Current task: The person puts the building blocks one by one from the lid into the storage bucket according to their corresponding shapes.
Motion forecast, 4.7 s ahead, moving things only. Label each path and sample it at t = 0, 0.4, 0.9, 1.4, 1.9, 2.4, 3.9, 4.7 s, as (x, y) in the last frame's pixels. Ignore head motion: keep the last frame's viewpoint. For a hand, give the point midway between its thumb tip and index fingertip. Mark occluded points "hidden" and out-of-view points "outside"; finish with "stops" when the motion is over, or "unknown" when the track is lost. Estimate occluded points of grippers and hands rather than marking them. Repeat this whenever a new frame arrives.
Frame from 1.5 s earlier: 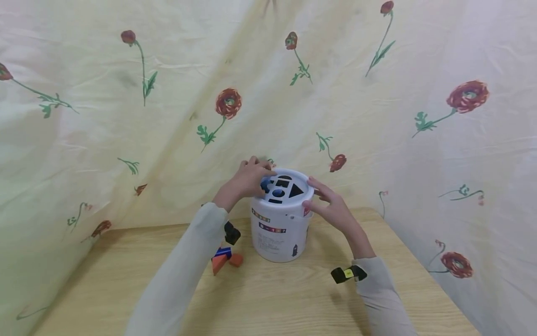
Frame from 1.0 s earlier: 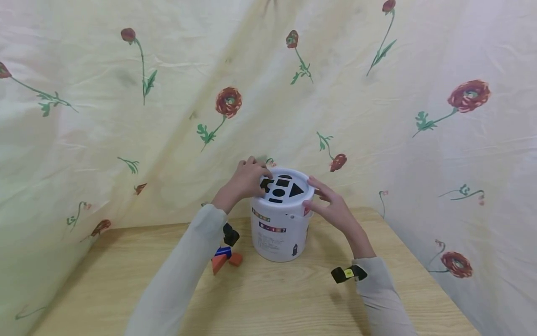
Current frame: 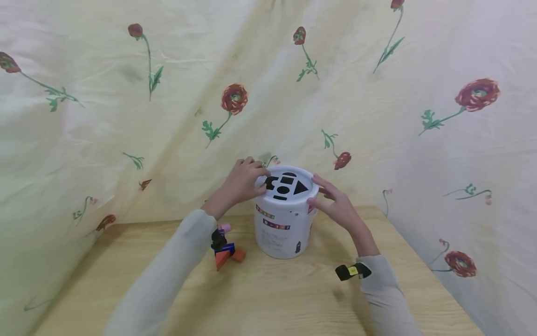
flat orange square block: (239, 256) (239, 256) (239, 256) (239, 256) (239, 255) (240, 255) (240, 229) (255, 185)
left hand: (276, 181) (261, 184) (239, 210) (246, 245) (249, 255) (249, 257) (251, 231) (266, 186)

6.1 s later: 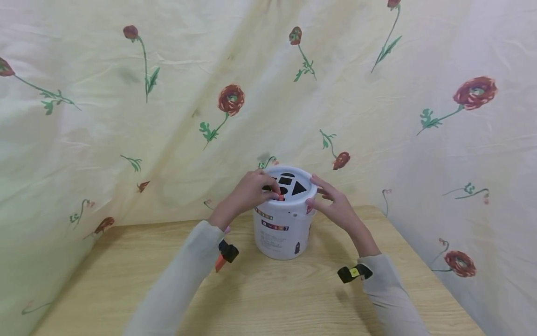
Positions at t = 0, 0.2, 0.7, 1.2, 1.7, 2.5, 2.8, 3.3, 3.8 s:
left hand: (288, 197) (287, 197) (286, 194) (276, 190) (251, 200) (233, 235) (230, 240) stops

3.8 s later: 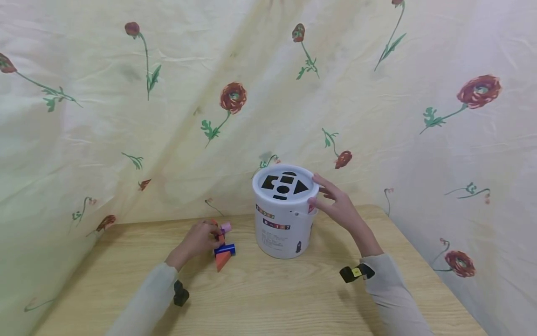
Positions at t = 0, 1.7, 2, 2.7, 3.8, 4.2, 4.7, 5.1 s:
small orange block: (221, 238) (247, 189) (261, 184) (278, 188) (280, 190) (281, 190) (281, 190) hidden
left hand: (230, 241) (257, 190) (270, 184) (287, 187) (292, 192) (293, 192) (292, 192) (288, 189)

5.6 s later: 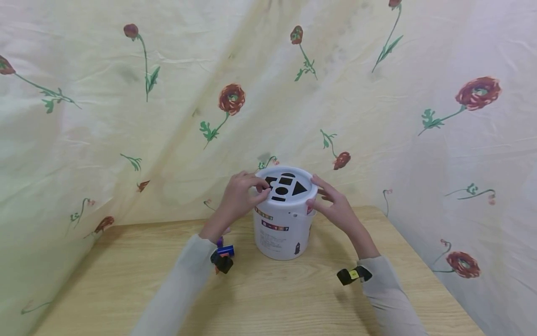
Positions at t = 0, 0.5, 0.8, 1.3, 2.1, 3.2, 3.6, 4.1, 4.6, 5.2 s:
purple cube block: (220, 243) (220, 243) (220, 243) (220, 243) (217, 241) (215, 241) (213, 238) (213, 230) (216, 219) (223, 197)
left hand: (277, 189) (257, 192) (246, 202) (234, 226) (226, 241) (224, 244) (223, 240) (225, 233) (228, 222) (234, 199)

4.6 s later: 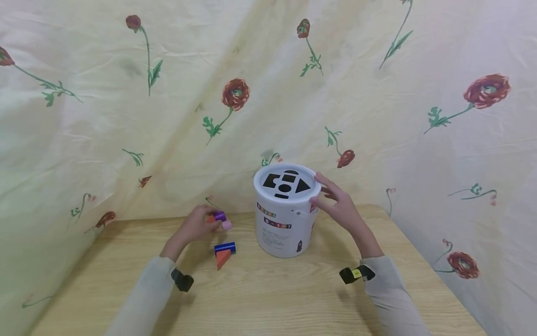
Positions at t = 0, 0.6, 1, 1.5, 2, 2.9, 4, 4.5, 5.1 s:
purple cube block: (219, 217) (227, 194) (238, 180) (264, 168) (281, 166) (284, 175) (285, 178) hidden hidden
left hand: (230, 219) (237, 196) (248, 181) (275, 167) (292, 166) (296, 175) stops

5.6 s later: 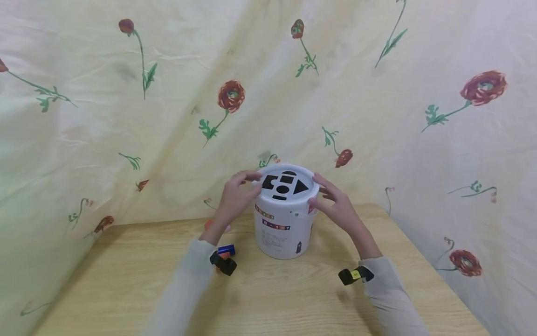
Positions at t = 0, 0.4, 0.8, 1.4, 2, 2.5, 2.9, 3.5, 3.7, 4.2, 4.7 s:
small pink block: (227, 229) (227, 229) (227, 229) (225, 227) (230, 234) (233, 234) (231, 231) (232, 205) (230, 199) (233, 168) (259, 159)
left hand: (270, 180) (248, 198) (239, 214) (236, 226) (241, 235) (244, 235) (244, 231) (244, 204) (243, 196) (247, 168) (272, 159)

